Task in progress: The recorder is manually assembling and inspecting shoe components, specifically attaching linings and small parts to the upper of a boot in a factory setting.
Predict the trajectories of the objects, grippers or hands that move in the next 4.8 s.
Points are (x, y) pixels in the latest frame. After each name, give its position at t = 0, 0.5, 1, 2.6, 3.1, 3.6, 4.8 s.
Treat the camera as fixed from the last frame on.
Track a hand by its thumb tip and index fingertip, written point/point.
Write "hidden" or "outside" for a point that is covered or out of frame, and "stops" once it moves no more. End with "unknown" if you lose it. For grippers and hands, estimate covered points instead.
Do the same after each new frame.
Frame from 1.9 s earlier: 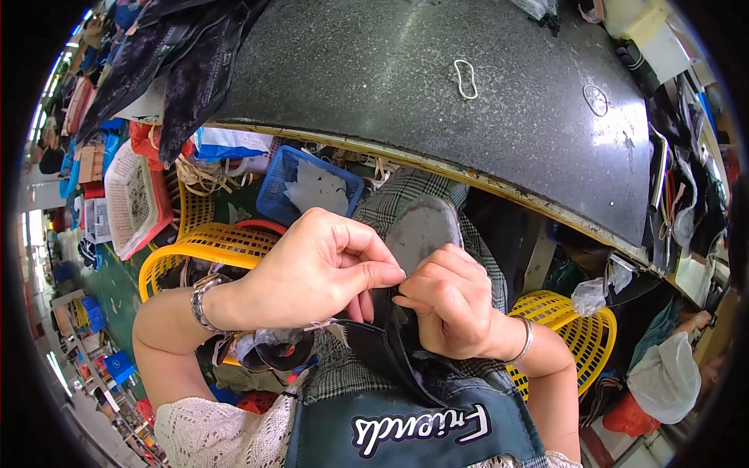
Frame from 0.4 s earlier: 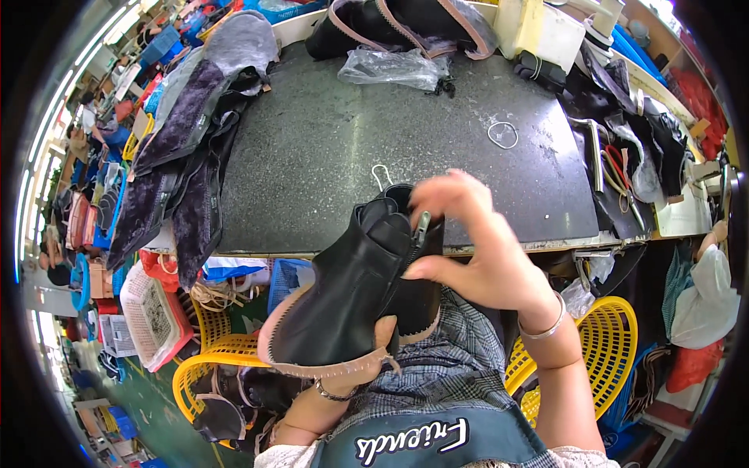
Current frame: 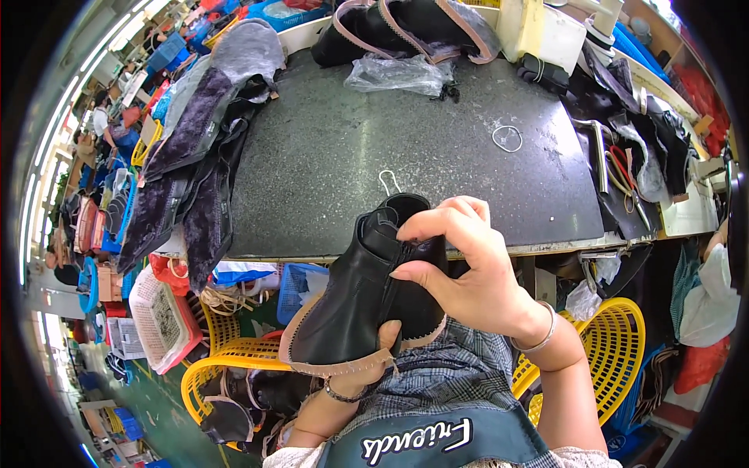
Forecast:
black leather boot upper: (357, 298) (339, 265) (516, 22) (487, 69) stops
black leather boot upper: hidden hidden hidden (409, 334) (414, 334) (418, 319) (414, 334)
left hand: (401, 325)/(388, 274) (367, 309)/(382, 260) (389, 247)/(399, 231) (390, 317)/(385, 312) (377, 304)/(377, 288) (378, 324)/(381, 317) (396, 305)/(376, 276)
right hand: (405, 275)/(407, 236) (456, 276)/(438, 222) (466, 6)/outside (417, 307)/(412, 292) (389, 308)/(386, 307) (412, 245)/(405, 233) (406, 264)/(404, 261)

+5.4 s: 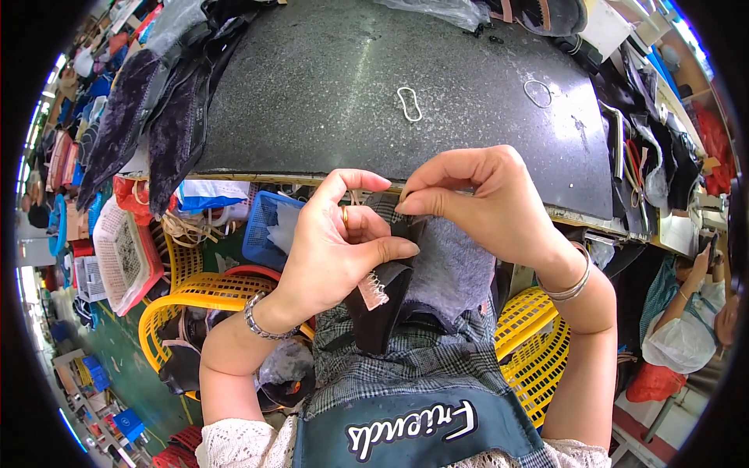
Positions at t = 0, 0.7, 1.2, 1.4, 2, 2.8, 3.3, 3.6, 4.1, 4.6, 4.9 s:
black leather boot upper: (419, 287) (413, 284) (414, 280) (409, 273) (404, 262) (372, 292) (373, 297) (374, 299) (379, 303) (378, 303) (371, 260)
small black zipper slider: (400, 214) (394, 225) hidden hidden hidden hidden (367, 269) (374, 274) (384, 262) (390, 250) (396, 238)
left hand: (410, 247)/(383, 189) (396, 232)/(385, 205) (365, 217)/(367, 202) (385, 256)/(395, 244) (385, 262)/(392, 262) (347, 243)/(349, 233) (361, 257)/(363, 244) (368, 262)/(374, 249) (374, 268)/(377, 259) (377, 243)/(384, 246) (324, 200)/(333, 202)
right hand: (411, 202)/(408, 199) (411, 223)/(415, 216) (483, 322)/(454, 282) (484, 287)/(476, 269) (433, 278)/(433, 274) (391, 257)/(398, 245) (386, 266)/(385, 235) (395, 265)/(395, 245) (403, 265)/(403, 247) (398, 281)/(387, 250) (383, 351)/(372, 342)

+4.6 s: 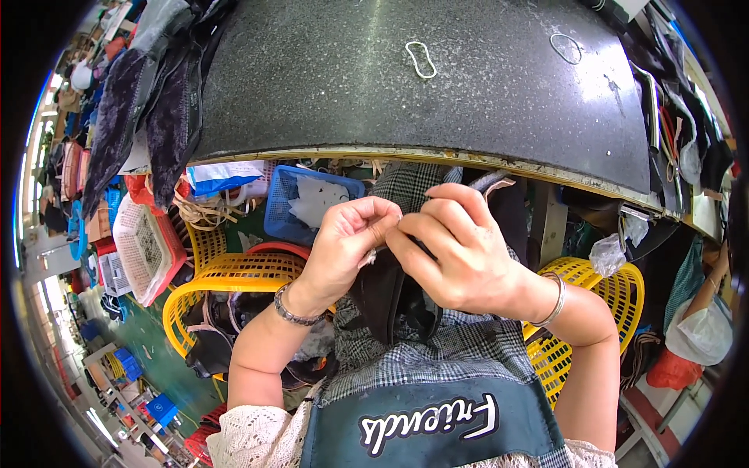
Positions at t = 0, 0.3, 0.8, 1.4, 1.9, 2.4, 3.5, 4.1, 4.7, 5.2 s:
black leather boot upper: (396, 287) (388, 238) (252, 237) (313, 237) (324, 216) (321, 228) (314, 101) (317, 81) outside hidden
small black zipper slider: (406, 230) (409, 219) (424, 178) (401, 143) (379, 168) (414, 161) hidden hidden hidden hidden
left hand: (393, 218)/(402, 221) (332, 173)/(344, 174) (357, 293)/(273, 179) (402, 242)/(374, 175) (431, 215)/(407, 159) (415, 238)/(388, 171) (380, 195)/(377, 136) (402, 148)/(393, 102) outside unknown
right hand: (418, 262)/(403, 228) (404, 337)/(390, 329) (477, 202)/(476, 174) (437, 182)/(432, 134) (414, 188)/(410, 137) (410, 217)/(426, 136) (537, 38)/(522, 54) (534, 81)/(559, 17) outside unknown

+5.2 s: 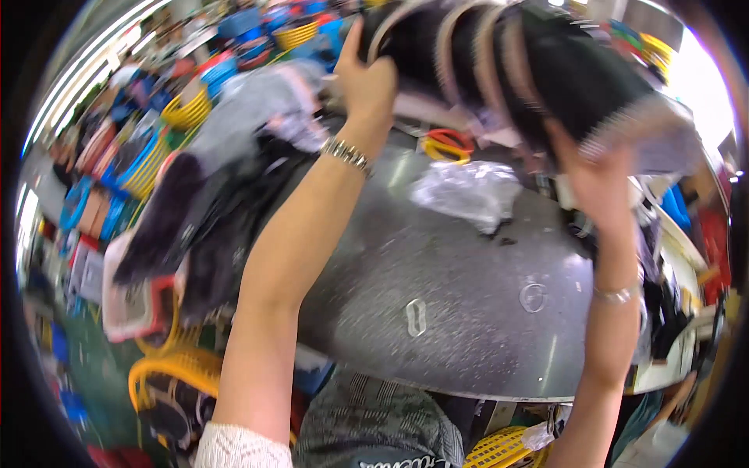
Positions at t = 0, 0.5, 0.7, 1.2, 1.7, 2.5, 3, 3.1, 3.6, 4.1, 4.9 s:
black leather boot upper: (503, 70) (170, 394) (146, 402) hidden hidden hidden hidden hidden hidden hidden hidden
black leather boot upper: (591, 94) (229, 449) (196, 428) hidden hidden hidden hidden hidden hidden hidden hidden
stack of nested boot uppers: (515, 76) (179, 421) (174, 416) (187, 401) (196, 411) stops
black leather boot upper: hidden hidden hidden (150, 230) (166, 175) (413, 427) (408, 433) (395, 428) (420, 414) (416, 421) (402, 436)
small black zipper slider: hidden hidden hidden hidden hidden (504, 262) (504, 262) (504, 262) (504, 262) (508, 240) (406, 431)
left hand: (380, 61)/(358, 22) (99, 425)/(71, 389) (132, 420)/(114, 391) (230, 389)/(212, 372) (127, 247)/(135, 222) (394, 433)/(407, 407) (378, 430)/(386, 423) (388, 415)/(397, 402) (408, 392)/(413, 388) (386, 406)/(399, 402) (394, 419)/(390, 388)
right hand: (557, 136)/(554, 120) (414, 458)/(396, 449) outside/(222, 454) (281, 443)/(276, 431) (366, 401)/(359, 392) (393, 458)/(379, 431) (427, 404)/(416, 396) (418, 403)/(406, 389) (415, 447)/(411, 448) (508, 237)/(513, 231) (420, 405)/(417, 401)

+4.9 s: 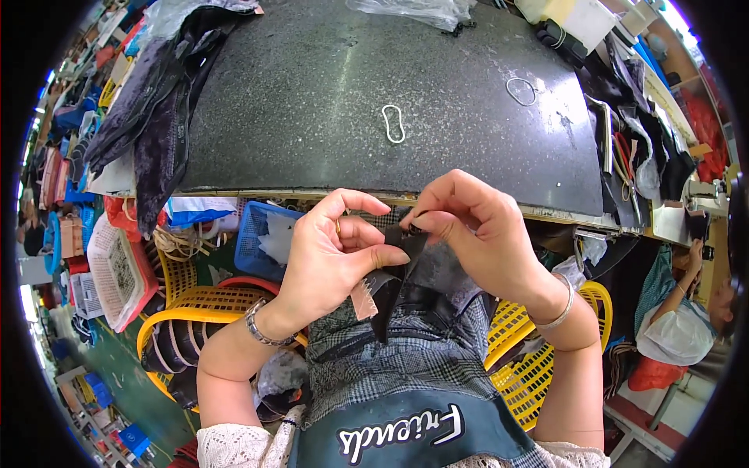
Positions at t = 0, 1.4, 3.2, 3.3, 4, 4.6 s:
black leather boot upper: (415, 281) (432, 268) (388, 310) (387, 310) (392, 312) (393, 312)
small black zipper slider: (413, 227) hidden hidden hidden (378, 267) (387, 267)
left hand: (397, 252)/(381, 208) (383, 243)/(388, 236) (359, 268)/(364, 261) (360, 268)/(365, 261) (368, 272)/(374, 260) (375, 277)/(379, 268)
right hand: (425, 217)/(420, 211) (504, 280)/(493, 255) (390, 284)/(391, 271) (389, 284)/(390, 270) (392, 284)/(398, 262) (396, 276)/(408, 258)

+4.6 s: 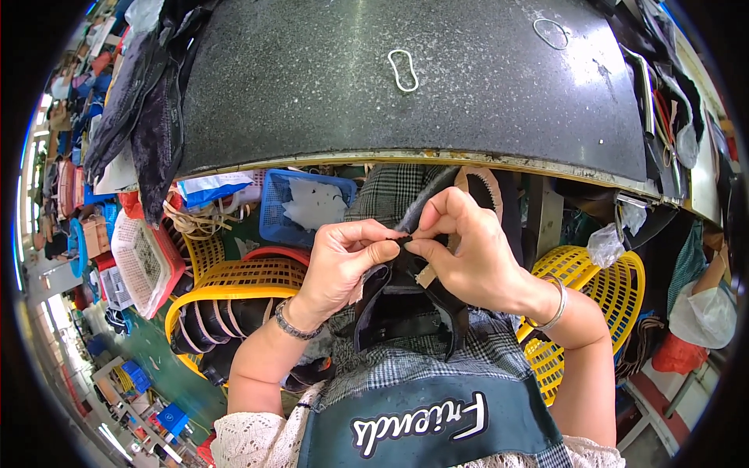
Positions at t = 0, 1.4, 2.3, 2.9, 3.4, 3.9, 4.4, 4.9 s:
black leather boot upper: (415, 287) (374, 293) (313, 216) (265, 206) (230, 208) hidden outside outside
black leather boot upper: hidden hidden hidden hidden hidden hidden (131, 85) (388, 174)
small black zipper slider: (403, 241) hidden (398, 151) (293, 31) (285, 2) hidden hidden hidden
left hand: (394, 249)/(398, 237) (358, 248)/(388, 220) (408, 201)/(340, 137) (237, 297)/(257, 221) (213, 162)/(255, 94) (230, 59)/(260, 9) (139, 106)/(120, 97) (325, 303)/(330, 284)
right hand: (417, 247)/(430, 226) (458, 347)/(443, 329) (408, 187)/(419, 87) (319, 129)/(376, 35) (308, 132)/(360, 34) unknown

